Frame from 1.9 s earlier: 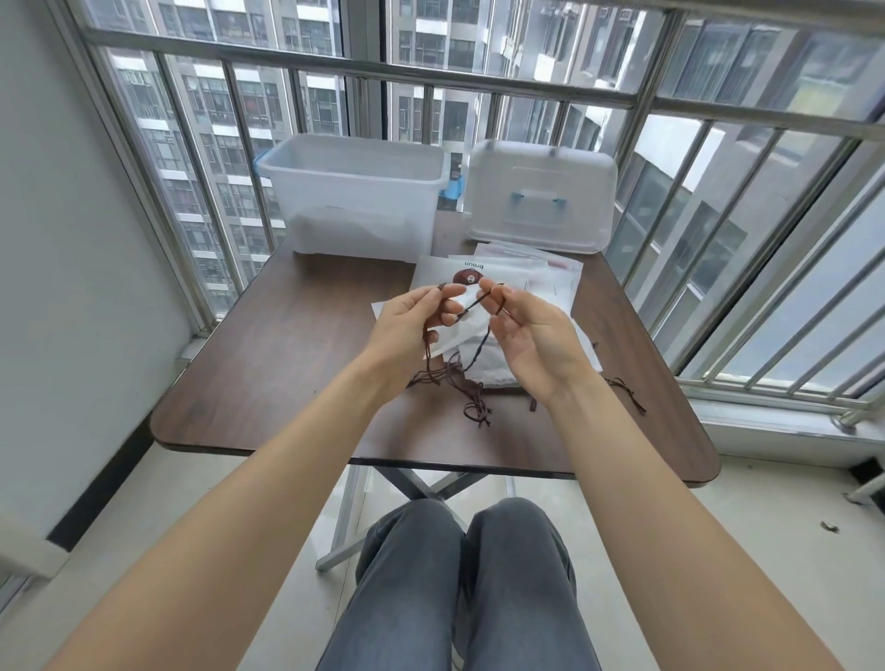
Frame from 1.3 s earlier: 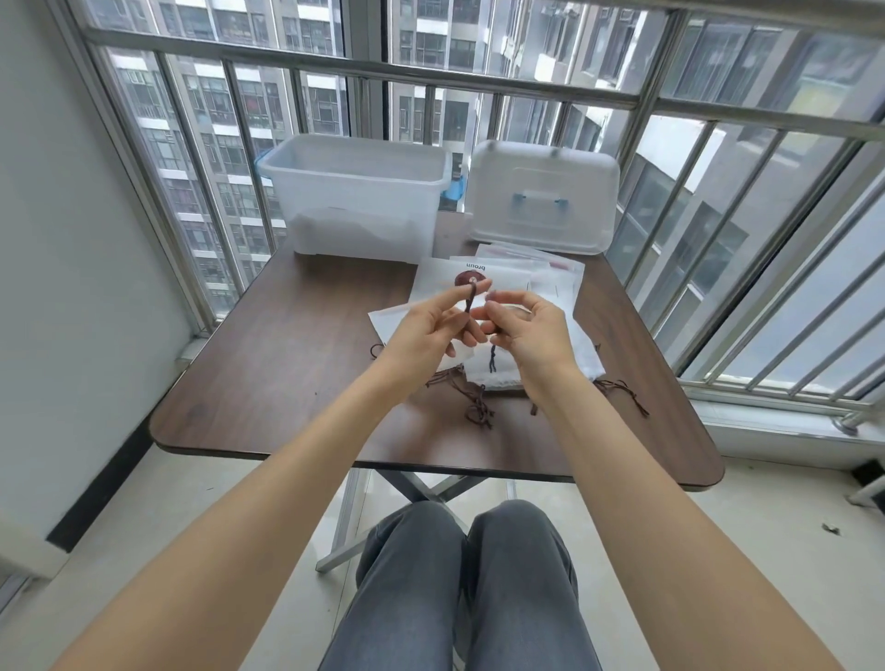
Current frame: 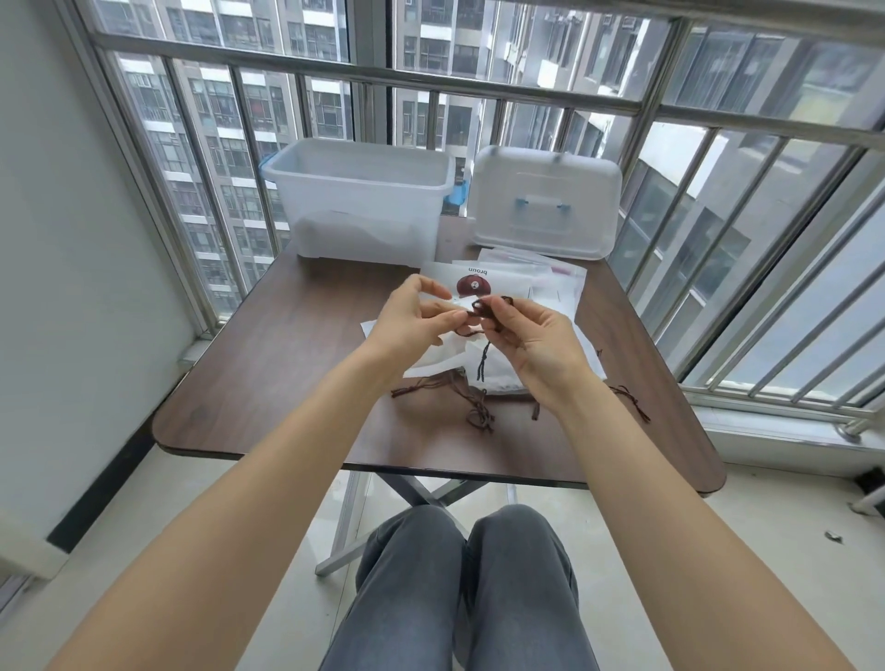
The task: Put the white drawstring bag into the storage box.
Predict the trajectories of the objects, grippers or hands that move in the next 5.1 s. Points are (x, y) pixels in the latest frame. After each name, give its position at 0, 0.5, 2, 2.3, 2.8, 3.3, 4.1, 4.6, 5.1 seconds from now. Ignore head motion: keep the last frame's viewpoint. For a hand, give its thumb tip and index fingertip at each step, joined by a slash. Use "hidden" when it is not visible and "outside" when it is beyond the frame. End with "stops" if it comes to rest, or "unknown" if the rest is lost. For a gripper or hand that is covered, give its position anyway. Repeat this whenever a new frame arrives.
white drawstring bag with dark print: (445, 347) (455, 341) (454, 346) (452, 346) (446, 346) (444, 321) (422, 164) (367, 163) (373, 191)
left hand: (465, 311)/(446, 297) (465, 298)/(459, 291) (390, 308)/(398, 315) (385, 309)/(396, 315) (399, 297)/(409, 299) (407, 298)/(405, 318) (412, 157)/(386, 88) (310, 148)/(314, 135) (339, 166)/(330, 179)
right hand: (491, 303)/(481, 303) (486, 308)/(483, 306) (515, 322)/(518, 329) (523, 326)/(521, 332) (503, 308)/(505, 315) (523, 285)/(523, 296) (453, 198)/(476, 172) (414, 146)/(404, 129) (412, 172)/(407, 174)

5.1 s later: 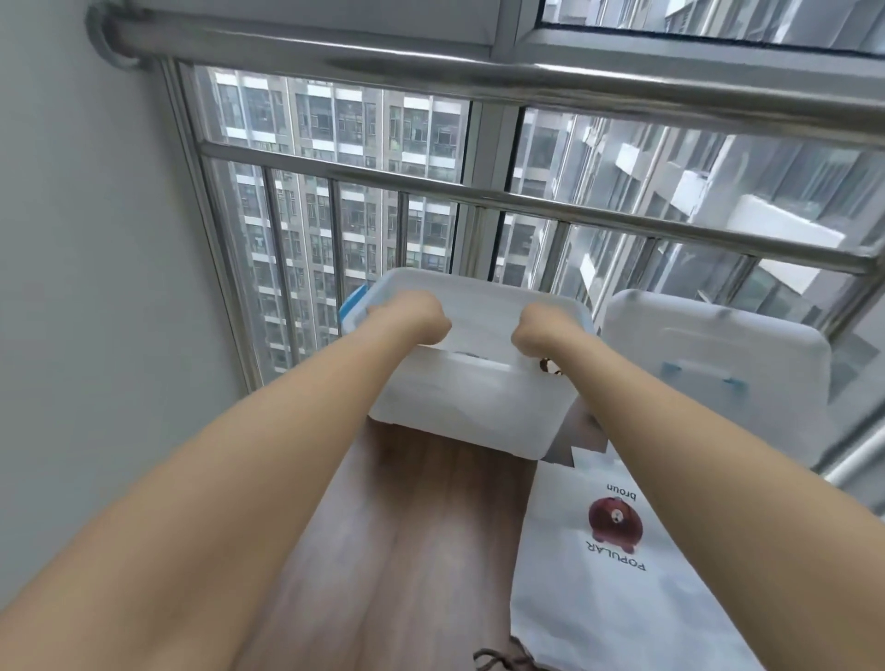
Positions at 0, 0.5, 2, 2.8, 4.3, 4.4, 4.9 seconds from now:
white drawstring bag with dark print: (477, 353) (489, 417) hidden hidden hidden hidden hidden
white drawstring bag with brown bear print: (615, 562) (615, 562) (623, 568) (635, 567) (625, 555) (616, 556) (623, 568)
left hand: (438, 317)/(423, 329) (526, 326)/(521, 345) (563, 655)/(542, 641) (549, 615)/(556, 623) (470, 556)/(491, 600) (473, 555)/(493, 604) (576, 627)/outside
right hand: (534, 334)/(530, 343) (608, 381)/(580, 365) outside outside outside outside outside

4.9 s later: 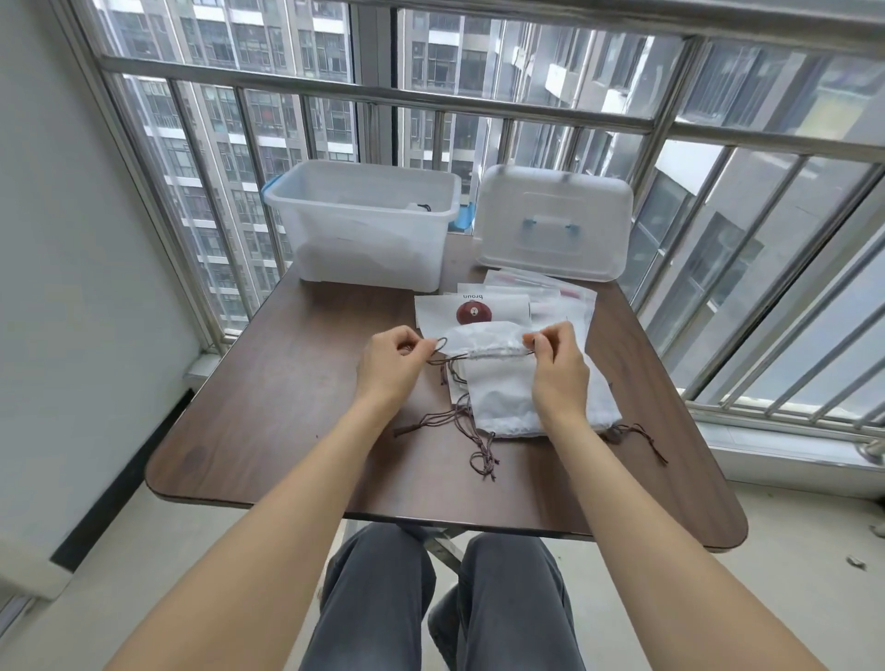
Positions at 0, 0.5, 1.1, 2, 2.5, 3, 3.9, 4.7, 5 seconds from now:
white drawstring bag with brown bear print: (477, 329) (480, 326) (480, 325) (483, 333) (475, 328) (485, 324) (484, 312) (479, 299) (476, 323)
left hand: (432, 336)/(426, 355) (390, 334)/(374, 349) (393, 338)/(377, 352) (449, 326)/(442, 340) (461, 353)/(438, 363) (458, 337)/(437, 351) (459, 321)/(478, 332) (473, 314)/(491, 322) (456, 319)/(464, 329)
right hand: (545, 338)/(536, 345) (561, 356)/(544, 353) (559, 351)/(541, 339) (516, 363)/(517, 358) (509, 352)/(524, 365) (521, 344)/(527, 359) (504, 330)/(504, 352) (473, 332)/(469, 347) (481, 341)/(481, 369)

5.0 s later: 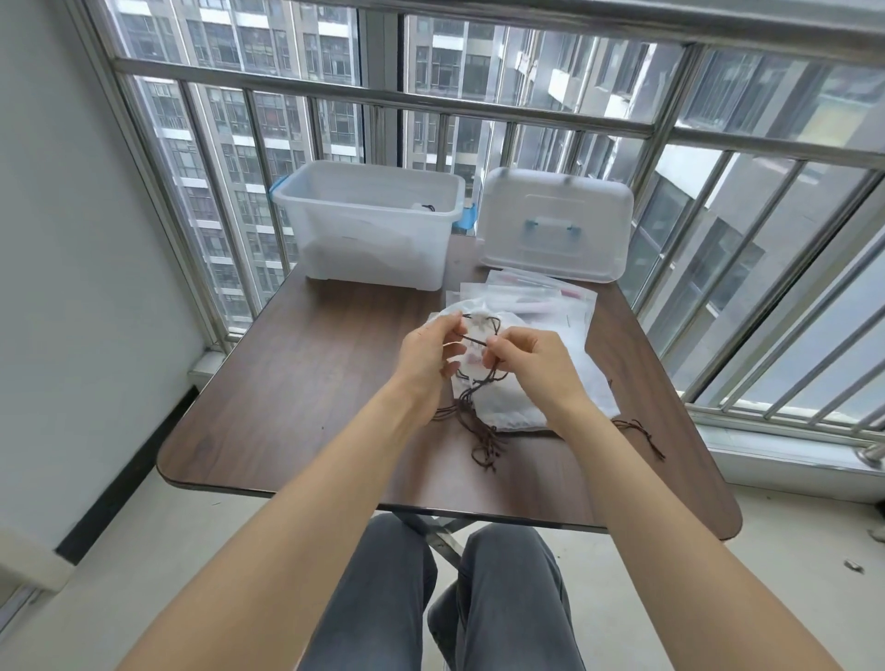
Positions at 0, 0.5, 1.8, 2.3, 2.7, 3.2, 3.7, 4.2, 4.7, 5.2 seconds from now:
white drawstring bag with brown bear print: (478, 318) (467, 334) (467, 340) (467, 338) (463, 340) (465, 347) (468, 348) (461, 342) stops
left hand: (460, 315)/(468, 324) (457, 340)/(461, 355) (462, 362)/(464, 363) (401, 348)/(398, 358) (462, 376)/(458, 370) (415, 375)/(426, 377) (447, 375)/(445, 392) (463, 344)/(463, 364) (452, 342)/(461, 354) (456, 362)/(471, 345)
right hand: (483, 337)/(483, 363) (491, 362)/(494, 372) (468, 386)/(463, 387) (472, 372)/(477, 373) (479, 364)/(483, 378) (492, 370)/(502, 384) (494, 364)/(504, 384) (497, 372)/(507, 388) (519, 347)/(516, 356) (487, 369)/(475, 364)

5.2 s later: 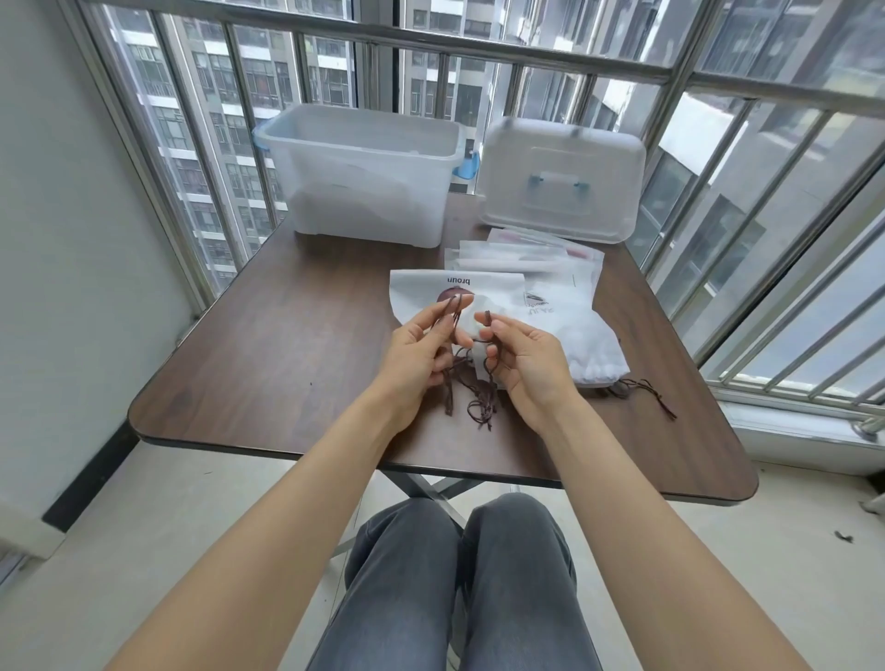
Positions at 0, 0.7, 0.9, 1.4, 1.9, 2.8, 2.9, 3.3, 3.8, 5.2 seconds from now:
left hand: (457, 314)/(473, 295) (461, 336)/(490, 303) (467, 337)/(486, 308) (476, 350)/(473, 343) (475, 345)/(476, 334) (468, 335)/(459, 328) (469, 333)/(458, 328) (463, 329)/(453, 324) (453, 327)/(472, 313) (419, 324)/(424, 329)
right hand: (489, 322)/(477, 316) (474, 332)/(467, 338) (479, 343)/(461, 352) (476, 345)/(474, 363) (492, 329)/(482, 330) (483, 341)/(468, 329) (480, 338)/(470, 335) (480, 327)/(477, 329) (479, 321)/(483, 327) (511, 306)/(519, 315)

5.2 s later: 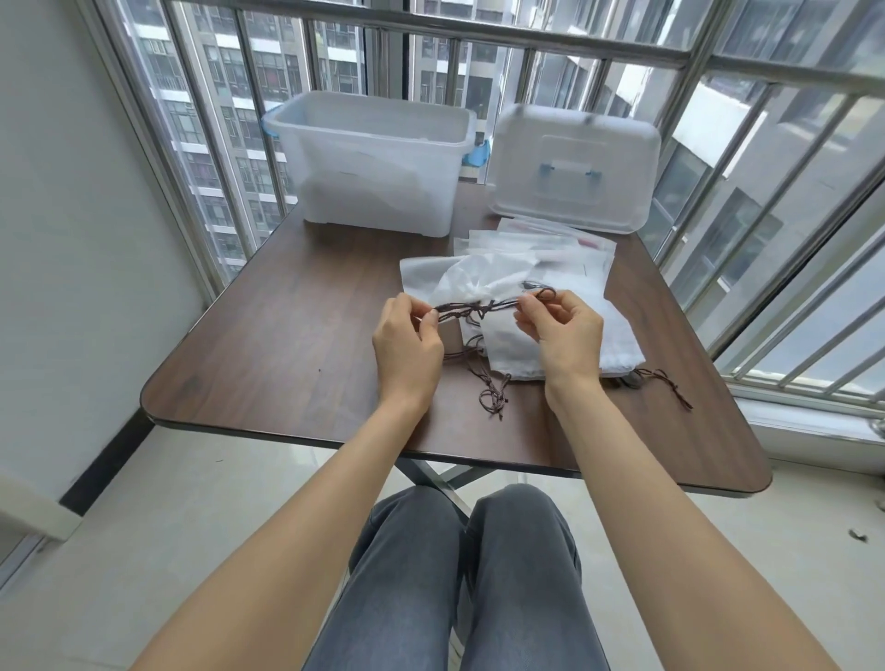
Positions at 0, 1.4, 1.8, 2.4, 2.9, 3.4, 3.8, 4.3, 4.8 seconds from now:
white drawstring bag with brown bear print: (469, 281) (424, 95) (379, 114) (390, 148) (397, 161) stops
white drawstring bag with dark print: (514, 339) (514, 339) (514, 339) (514, 339) (514, 339) (514, 339) (525, 295) (503, 285) (507, 284)
left hand: (428, 311)/(433, 316) (336, 54)/(337, 41) (298, 82)/(310, 86) (363, 117)/(352, 137) (427, 159)/(441, 161) (547, 389)/(529, 317) (499, 306)/(499, 299) (450, 288)/(448, 281) (443, 279)/(439, 293)
right hand: (521, 293)/(529, 302) (505, 91)/(521, 77) (443, 94)/(427, 86) (432, 104)/(426, 123) (522, 183)/(500, 167) (562, 339)/(550, 301) (565, 339)/(567, 304) (546, 312)/(555, 302) (574, 302)/(563, 299)

